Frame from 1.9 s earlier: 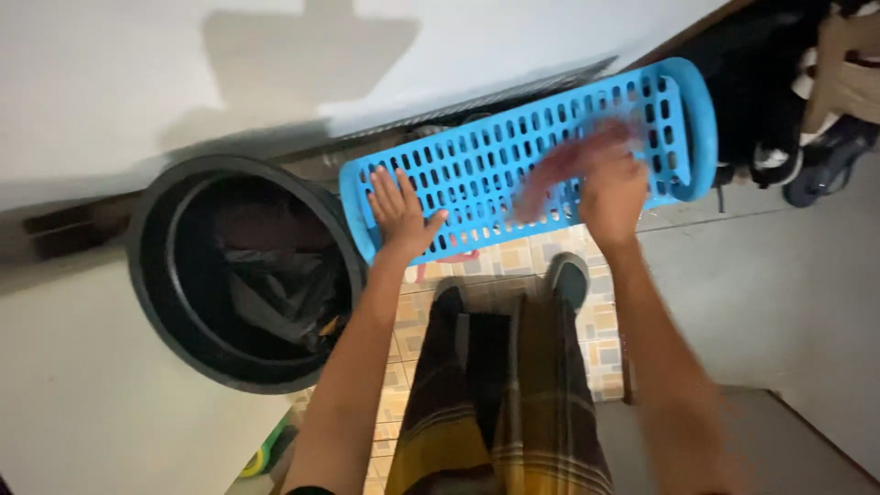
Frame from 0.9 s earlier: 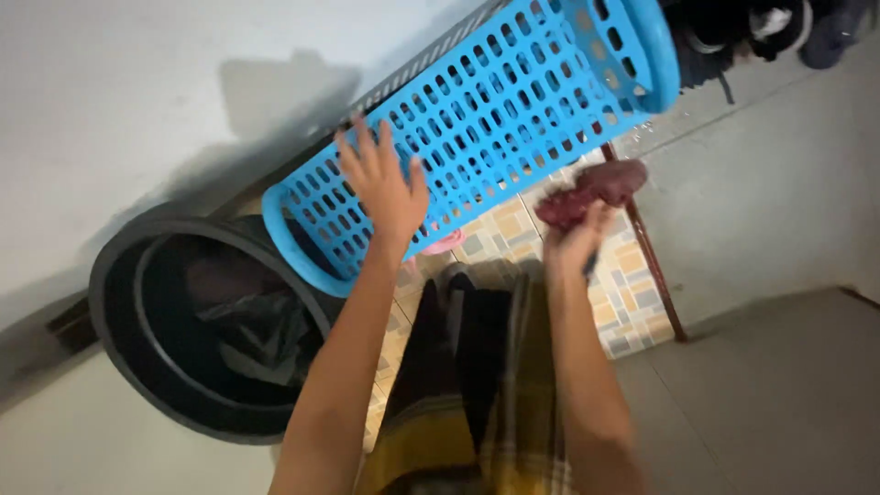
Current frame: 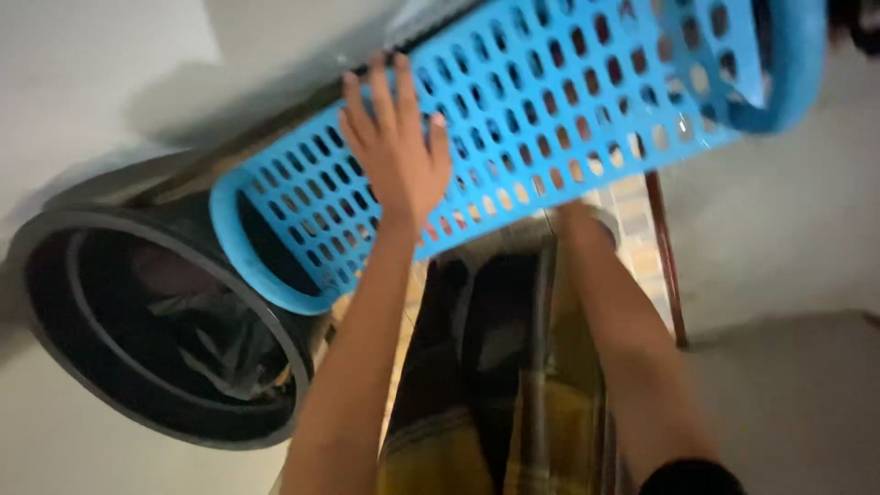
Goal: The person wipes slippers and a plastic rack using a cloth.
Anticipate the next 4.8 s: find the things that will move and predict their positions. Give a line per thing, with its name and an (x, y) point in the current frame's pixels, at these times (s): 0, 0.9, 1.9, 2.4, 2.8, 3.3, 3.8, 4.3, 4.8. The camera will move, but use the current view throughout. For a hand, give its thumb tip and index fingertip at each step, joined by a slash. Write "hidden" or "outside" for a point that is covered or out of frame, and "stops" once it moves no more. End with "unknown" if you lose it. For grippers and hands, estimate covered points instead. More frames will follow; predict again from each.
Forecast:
red checked cloth: hidden (581, 240) (399, 94) (388, 154) (425, 168) (387, 140) (517, 208) outside hidden
left hand: (440, 115)/(405, 59) (444, 130)/(408, 72) (378, 207)/(352, 182) (383, 207)/(344, 185) (433, 201)/(390, 154) (414, 202)/(372, 159) (434, 187)/(397, 156) outside outside
right hand: (522, 137)/(525, 123) (561, 244)/(567, 236) (399, 176)/(386, 142) (433, 212)/(426, 202) (470, 239)/(461, 214) (444, 168)/(436, 157) (514, 258)/(509, 227) outside unknown

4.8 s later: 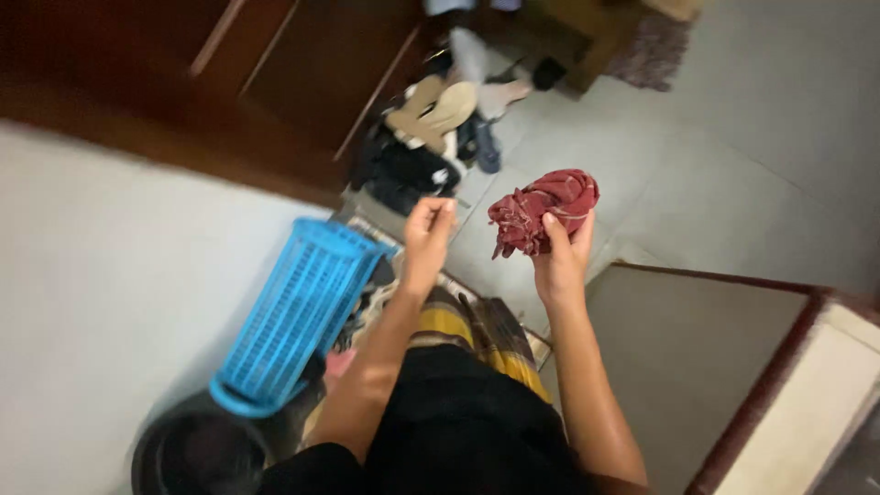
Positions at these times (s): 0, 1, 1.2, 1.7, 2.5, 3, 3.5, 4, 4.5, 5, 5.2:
red checked cloth: (545, 210) outside outside outside outside (559, 136) (521, 160) (535, 28) (442, 3) (423, 46) (440, 153)
gray slide slipper: hidden outside outside outside outside (482, 139) (460, 182) (455, 15) outside (468, 84) (446, 135)
left hand: (450, 204)/(454, 205) outside outside outside outside (505, 171)/(516, 124) (503, 206)/(479, 163) (540, 41)/(460, 65) (515, 44)/(454, 63) (506, 113)/(432, 141) (491, 149)/(419, 180)
right hand: (547, 217)/(567, 188) outside outside outside outside (584, 133)/(552, 132) (541, 160)/(523, 156) (560, 10)/(554, 5) outside (442, 53)/(417, 56) (470, 117)/(455, 135)

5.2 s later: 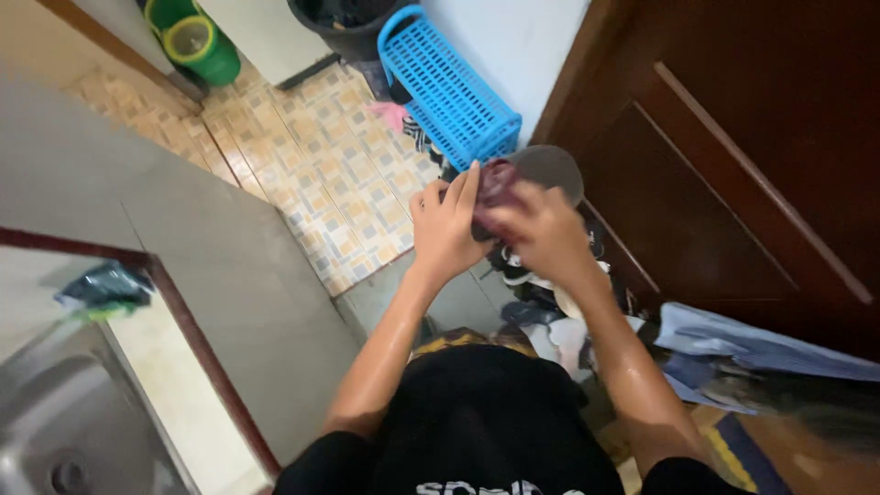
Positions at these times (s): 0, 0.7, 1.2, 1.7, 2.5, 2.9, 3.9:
red checked cloth: (495, 195) (551, 127) (614, 180) (624, 204) (405, 83) (288, 93) (299, 179)
gray slide slipper: (513, 190) (491, 143) (604, 177) (602, 195) (384, 87) (241, 110) (305, 133)
left hand: (492, 243)/(476, 165) (471, 188)/(477, 104) (561, 209)/(614, 130) (564, 226)/(620, 151) (382, 146)/(359, 76) (276, 173)/(223, 115) (310, 188)/(305, 161)
right hand: (522, 227)/(509, 210) (531, 163)/(523, 145) (596, 226)/(607, 192) (595, 244)/(609, 216) (420, 128)/(402, 97) (293, 141)/(276, 110) (317, 203)/(306, 175)

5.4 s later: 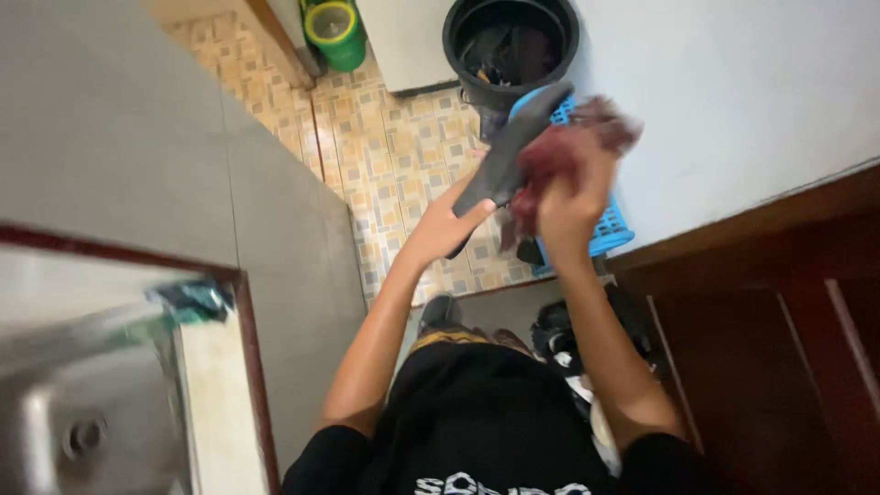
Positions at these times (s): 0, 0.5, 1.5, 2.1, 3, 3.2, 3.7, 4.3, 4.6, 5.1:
red checked cloth: (567, 154) (517, 125) (634, 217) (680, 298) (579, 243) (551, 220) (528, 198) (511, 189) (548, 203) (664, 302)
gray slide slipper: (506, 162) (478, 130) (598, 199) (631, 278) (579, 216) (570, 183) (529, 154) (532, 140) (573, 170) (628, 285)
left hand: (489, 206)/(481, 169) (471, 180)/(466, 123) (567, 237)/(585, 182) (588, 273)/(610, 261) (538, 245)/(560, 248) (530, 239)/(545, 223) (493, 177)/(533, 198) (493, 165)/(528, 177) (528, 202)/(558, 207) (604, 316)/(635, 266)
right hand: (542, 175)/(546, 161) (516, 149)/(512, 133) (631, 239)/(638, 222) (711, 325)/(733, 308) (580, 286)/(583, 270) (539, 269)/(544, 255) (534, 223)/(541, 197) (491, 232)/(489, 211) (521, 229)/(524, 214) (685, 310)/(686, 293)

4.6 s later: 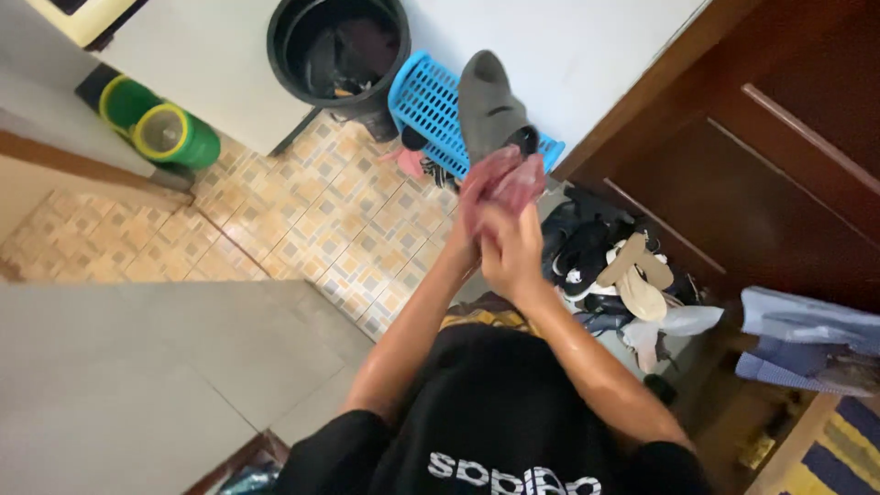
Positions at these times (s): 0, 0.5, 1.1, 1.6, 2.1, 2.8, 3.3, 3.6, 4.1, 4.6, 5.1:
red checked cloth: (498, 188) (658, 205) (627, 203) (543, 155) (611, 168) (667, 227) (640, 210) (628, 193) (610, 183) (686, 198) (822, 323)
gray slide slipper: (494, 131) (614, 204) (634, 199) (504, 183) (587, 181) (624, 161) (643, 134) (632, 125) (595, 130) (729, 193) (753, 285)
left hand: (476, 188)/(503, 171) (612, 244)/(609, 184) (591, 244)/(593, 172) (507, 227)/(490, 184) (564, 192)/(568, 181) (567, 199)/(606, 213) (634, 184)/(661, 202) (578, 180)/(609, 177) (552, 168)/(585, 171) (649, 233)/(670, 199) (721, 320)/(759, 284)
right hand: (490, 227)/(484, 214) (681, 201)/(673, 186) (634, 218)/(647, 197) (550, 191)/(540, 169) (619, 216)/(616, 189) (676, 237)/(683, 208) (635, 242)/(647, 227) (633, 222)/(641, 209) (615, 205)/(622, 188) (655, 242)/(663, 226) (829, 329)/(838, 306)

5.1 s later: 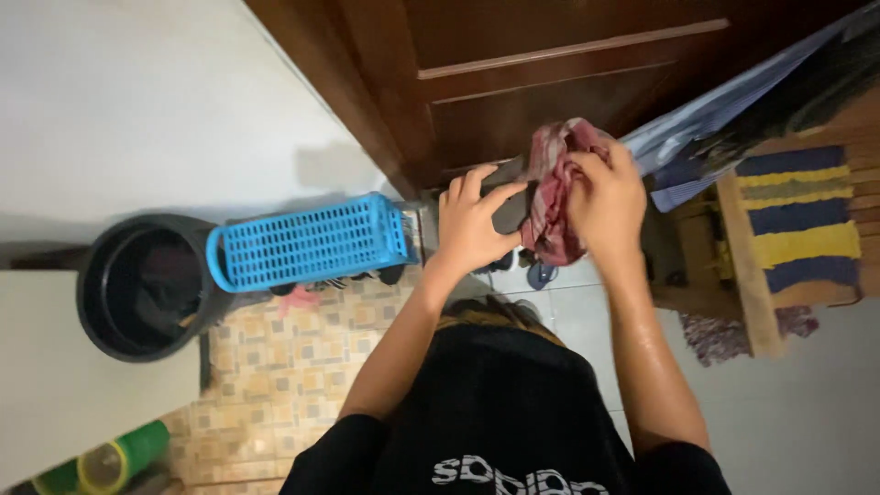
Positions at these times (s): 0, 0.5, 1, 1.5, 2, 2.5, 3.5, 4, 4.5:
red checked cloth: (558, 186) (595, 167) (593, 187) (479, 199) (498, 193) (595, 167) (474, 219) (417, 255) (478, 226)
gray slide slipper: (512, 193) (619, 166) (548, 199) (494, 188) (515, 198) (534, 176) (454, 155) (409, 165) (463, 170)
left hand: (521, 233)/(512, 190) (573, 222)/(574, 182) (546, 241)/(541, 208) (477, 243)/(461, 224) (484, 247)/(470, 226) (519, 210)/(499, 185) (425, 212)/(457, 204) (386, 234)/(405, 208) (427, 227)/(452, 205)
right hand: (568, 184)/(553, 167) (612, 208)/(603, 180) (594, 199)/(599, 187) (507, 221)/(508, 211) (512, 226)/(494, 195) (599, 186)/(593, 150) (496, 232)/(480, 206) (437, 274)/(422, 253) (488, 247)/(481, 235)

